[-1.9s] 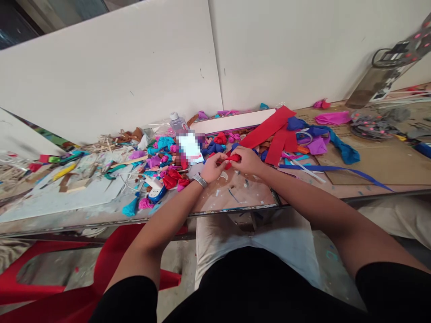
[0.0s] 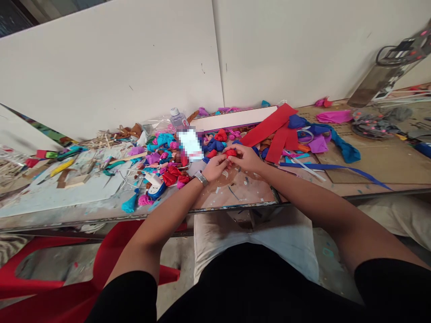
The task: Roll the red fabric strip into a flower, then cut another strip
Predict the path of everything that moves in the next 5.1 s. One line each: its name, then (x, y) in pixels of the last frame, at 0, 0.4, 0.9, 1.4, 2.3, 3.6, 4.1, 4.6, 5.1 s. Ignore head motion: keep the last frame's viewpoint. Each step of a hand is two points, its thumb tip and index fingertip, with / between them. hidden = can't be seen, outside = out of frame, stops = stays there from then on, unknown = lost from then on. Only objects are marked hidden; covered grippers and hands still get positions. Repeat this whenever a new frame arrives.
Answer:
left hand: (234, 159)/(231, 166) (235, 159)/(231, 166) (231, 162)/(230, 168) (226, 162)/(224, 169) (230, 158)/(228, 165) stops
right hand: (229, 158)/(225, 150) (228, 159)/(225, 147) (228, 166)/(221, 152) (228, 166)/(225, 157) (230, 158)/(231, 154) (229, 161)/(227, 155) (230, 162)/(227, 154) (231, 161)/(229, 161) (230, 160)/(229, 159)

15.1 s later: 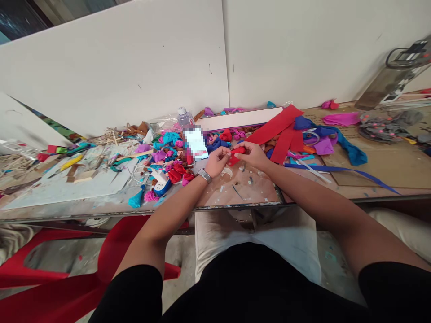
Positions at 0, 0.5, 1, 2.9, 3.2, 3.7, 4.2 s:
long folded red fabric sheet: (273, 127) (273, 127) (273, 127) (273, 127) (273, 127) (268, 131) (248, 134)
left hand: (234, 153)/(230, 155) (231, 151)/(227, 153) (230, 152)/(228, 154) (240, 159)/(237, 162) (235, 157)/(236, 153) (228, 155)/(229, 151) (230, 153)/(233, 151)
right hand: (235, 156)/(234, 149) (233, 159)/(233, 146) (235, 153)/(235, 146) (195, 151)/(187, 147) (243, 137)/(239, 134) (251, 147)/(247, 148) (253, 150)/(252, 151)

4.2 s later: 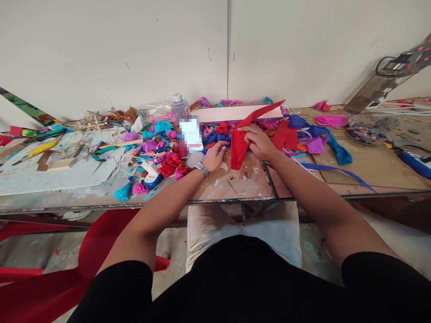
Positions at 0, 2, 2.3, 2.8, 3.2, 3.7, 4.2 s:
long folded red fabric sheet: (245, 128) (232, 149) (233, 150) (233, 146) (229, 145) stops
left hand: (226, 146)/(229, 145) (231, 147)/(233, 150) (233, 150)/(236, 152) (226, 144)/(227, 146) (227, 144)/(227, 142) (221, 141)/(219, 135) (222, 144)/(216, 128)
right hand: (249, 145)/(249, 146) (233, 147)/(236, 128) (239, 139)/(242, 128) (247, 134)/(252, 128) (240, 137)/(243, 136) (244, 139)/(251, 134) (243, 141)/(243, 138)

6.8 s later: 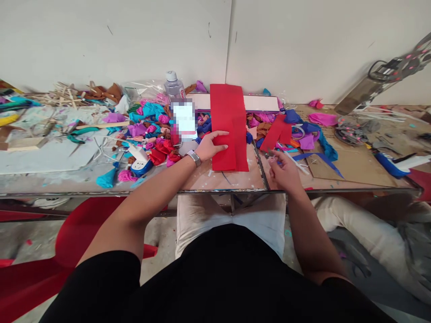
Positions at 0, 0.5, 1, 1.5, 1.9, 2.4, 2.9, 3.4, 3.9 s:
pink-handled scissors: (273, 158) (251, 176) (239, 181) (239, 177) stops
left hand: (228, 146)/(228, 135) (227, 142)/(225, 129) (224, 136)/(220, 124) (226, 139)/(223, 126) stops
right hand: (268, 159)/(268, 153) (248, 168)/(242, 173) (239, 174)/(231, 175) (239, 171)/(232, 172) stops

